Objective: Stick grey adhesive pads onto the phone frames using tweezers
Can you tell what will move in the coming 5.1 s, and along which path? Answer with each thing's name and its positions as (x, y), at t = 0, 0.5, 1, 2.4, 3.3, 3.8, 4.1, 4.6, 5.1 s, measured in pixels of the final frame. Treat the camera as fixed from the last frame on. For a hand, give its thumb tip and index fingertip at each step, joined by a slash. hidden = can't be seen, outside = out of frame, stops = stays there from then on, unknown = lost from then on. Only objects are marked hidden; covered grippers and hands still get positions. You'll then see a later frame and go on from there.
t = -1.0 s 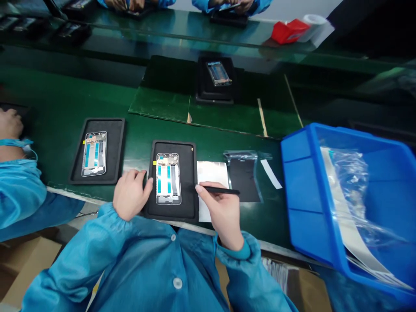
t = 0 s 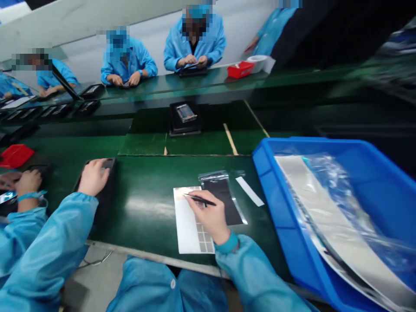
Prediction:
black tweezers: (202, 200) (198, 209) (197, 207) hidden (221, 212) (238, 256) (231, 254) (225, 242) (226, 242)
stacked black foam trays with phone frame: (185, 117) (188, 117) hidden (147, 166) (141, 204) stops
left hand: (111, 169)/(109, 161) (180, 125)/(175, 124) unknown
right hand: (190, 197)/(190, 196) (190, 201)/(188, 201) (191, 202)/(186, 201) (164, 180)/(167, 177) (209, 197)/(203, 213) (214, 250)/(213, 245) (209, 250)/(209, 246) (207, 239)/(208, 236) (207, 238)/(208, 236)

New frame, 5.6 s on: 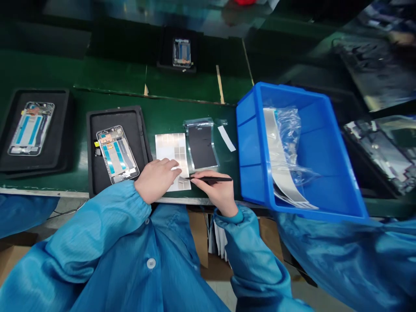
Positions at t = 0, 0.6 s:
black tweezers: (211, 179) (193, 186)
grey adhesive pad: (187, 179) (153, 186)
left hand: (173, 180)/(179, 174) (152, 184)/(155, 179)
right hand: (192, 180)/(194, 178) (165, 186)/(171, 184)

